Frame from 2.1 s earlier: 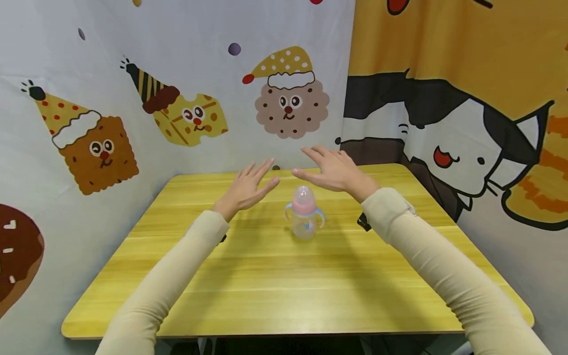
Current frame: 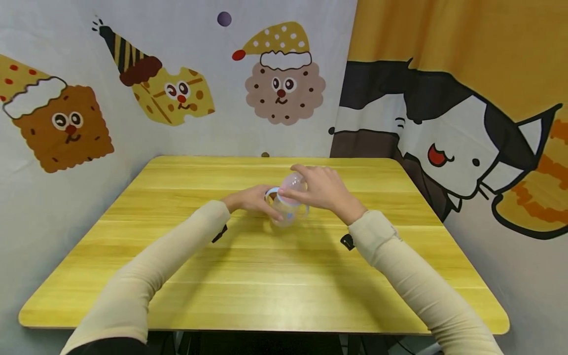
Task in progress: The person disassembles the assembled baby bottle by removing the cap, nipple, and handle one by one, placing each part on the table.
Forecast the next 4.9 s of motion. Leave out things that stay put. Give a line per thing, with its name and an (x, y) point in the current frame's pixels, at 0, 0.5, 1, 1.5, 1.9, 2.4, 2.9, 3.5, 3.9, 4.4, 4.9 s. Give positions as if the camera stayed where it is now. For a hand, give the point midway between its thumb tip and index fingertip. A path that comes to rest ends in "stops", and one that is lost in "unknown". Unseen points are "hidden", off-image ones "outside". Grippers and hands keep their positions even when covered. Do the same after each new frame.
clear baby bottle body: (285, 212) (264, 199) (255, 187) (263, 186) (265, 184) (267, 184) (267, 186) (271, 186) (269, 183) (264, 182) (258, 182)
clear dome bottle cap: (295, 183) (288, 175) (290, 172) (297, 168) (302, 165) (302, 163) (303, 167) (307, 166) (311, 161) (318, 147) (318, 152)
pink nipple collar with straw: (289, 195) (278, 184) (278, 179) (286, 174) (290, 171) (292, 170) (293, 173) (297, 172) (295, 168) (288, 167) (282, 167)
blue and white bottle handle: (286, 202) (271, 190) (270, 182) (278, 179) (281, 176) (284, 174) (285, 178) (289, 177) (287, 174) (280, 172) (274, 172)
left hand: (287, 209) (267, 196) (260, 189) (266, 190) (273, 187) (273, 190) (273, 191) (276, 189) (275, 188) (267, 187) (262, 188)
right hand: (287, 181) (286, 174) (285, 170) (290, 170) (295, 167) (298, 166) (300, 168) (306, 164) (306, 160) (317, 144) (321, 147)

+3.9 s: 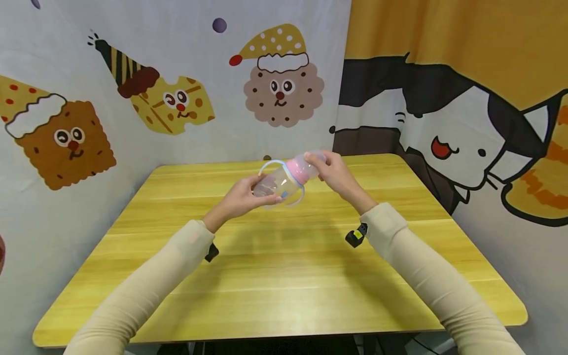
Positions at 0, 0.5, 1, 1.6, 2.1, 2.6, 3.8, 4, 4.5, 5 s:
clear baby bottle body: (272, 186) (267, 185) (262, 186) (261, 185) (258, 185) (253, 188) (246, 187) stops
clear dome bottle cap: (313, 162) (319, 147) (321, 152) (325, 161) (326, 172) (323, 179) (326, 183) stops
pink nipple collar with straw: (298, 170) (291, 169) (285, 169) (285, 170) (282, 170) (278, 174) (270, 172) stops
blue and white bottle handle: (290, 176) (283, 174) (277, 175) (277, 176) (275, 176) (271, 179) (263, 179) stops
left hand: (278, 191) (271, 190) (266, 191) (265, 191) (263, 190) (259, 193) (251, 194) stops
right hand: (308, 160) (319, 144) (322, 147) (329, 158) (329, 170) (326, 175) (331, 179) (332, 178) (336, 176) (324, 157)

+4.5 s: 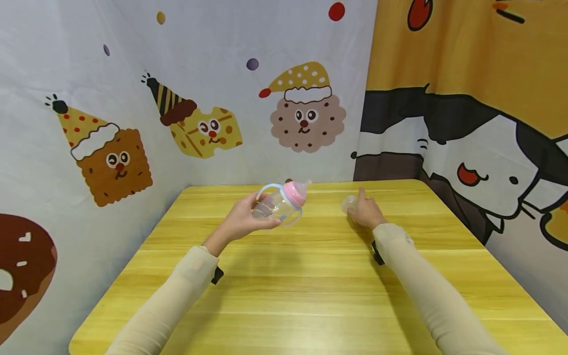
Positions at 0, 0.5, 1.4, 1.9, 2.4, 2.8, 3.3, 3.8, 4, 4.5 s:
clear baby bottle body: (272, 206) (275, 205) (281, 199) (283, 199) (284, 200) (285, 202) (288, 204) (287, 208) stops
pink nipple collar with straw: (296, 193) (298, 192) (304, 188) (307, 188) (308, 191) (311, 195) (314, 196) (315, 197) (317, 199) (319, 202)
blue and white bottle handle: (288, 198) (291, 197) (298, 191) (299, 193) (301, 195) (304, 198) (306, 199) (307, 201) (309, 202) (310, 204)
left hand: (276, 213) (278, 211) (285, 205) (287, 204) (288, 207) (289, 207) (290, 209) stops
right hand: (358, 198) (347, 179) (330, 158) (308, 178) (308, 190) (310, 193) (313, 194) (313, 197) (315, 200) (317, 204)

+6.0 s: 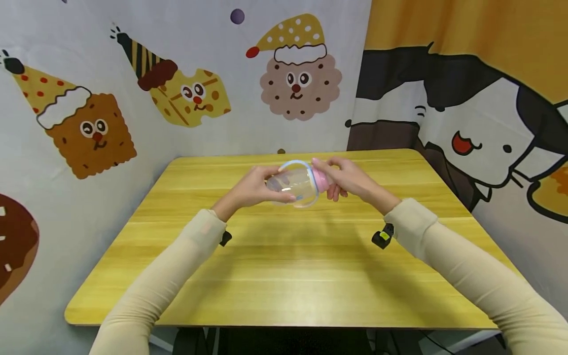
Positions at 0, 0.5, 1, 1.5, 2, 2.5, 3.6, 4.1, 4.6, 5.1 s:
clear baby bottle body: (289, 183) (290, 181) (283, 179) (277, 177) (275, 177) (274, 177) (273, 179) (272, 180) (274, 177) (268, 176)
pink nipple collar with straw: (321, 178) (325, 177) (328, 167) (324, 159) (322, 138) (328, 113) (325, 150) (322, 161) (326, 164) (316, 166)
blue and white bottle handle: (312, 179) (313, 178) (306, 171) (299, 168) (293, 166) (292, 165) (290, 166) (289, 167) (291, 165) (284, 163)
left hand: (293, 189) (293, 186) (286, 183) (279, 181) (276, 179) (274, 182) (273, 183) (273, 184) (275, 182) (270, 181)
right hand: (319, 167) (320, 166) (326, 163) (324, 161) (322, 140) (330, 115) (328, 152) (324, 164) (328, 164) (321, 168)

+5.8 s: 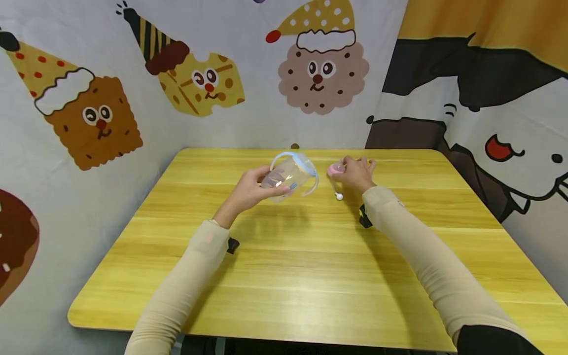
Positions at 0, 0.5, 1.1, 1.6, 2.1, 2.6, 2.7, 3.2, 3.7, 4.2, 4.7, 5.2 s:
clear baby bottle body: (285, 177) (288, 175) (291, 163) (294, 158) (294, 157) (290, 158) (289, 158) (283, 160) (276, 158) stops
blue and white bottle handle: (304, 165) (306, 163) (305, 152) (307, 145) (308, 145) (306, 144) (307, 142) (316, 121) (311, 153) (310, 162) (308, 168) (308, 168)
left hand: (287, 182) (289, 179) (292, 168) (295, 160) (295, 160) (291, 161) (289, 161) (282, 164) (274, 163) stops
right hand: (338, 171) (338, 171) (337, 159) (328, 157) (313, 174) (312, 171) (312, 170) (322, 155) (325, 173) (327, 178) stops

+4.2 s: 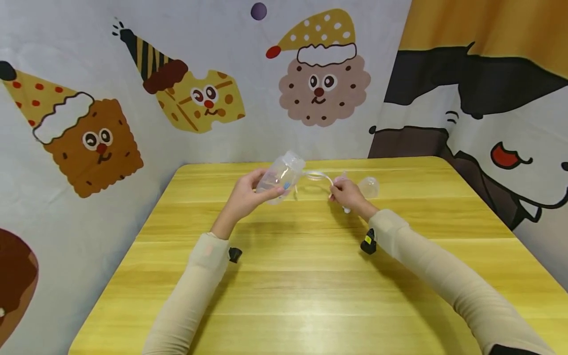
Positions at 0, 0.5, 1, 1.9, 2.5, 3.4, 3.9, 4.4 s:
clear baby bottle body: (280, 177) (280, 177) (282, 176) (277, 166) (273, 174) (269, 180) stops
left hand: (281, 182) (280, 182) (281, 181) (280, 170) (278, 173) (275, 185) (273, 185) (271, 189)
right hand: (332, 190) (330, 193) (332, 192) (326, 185) (335, 188) (340, 189) (346, 186) (350, 186)

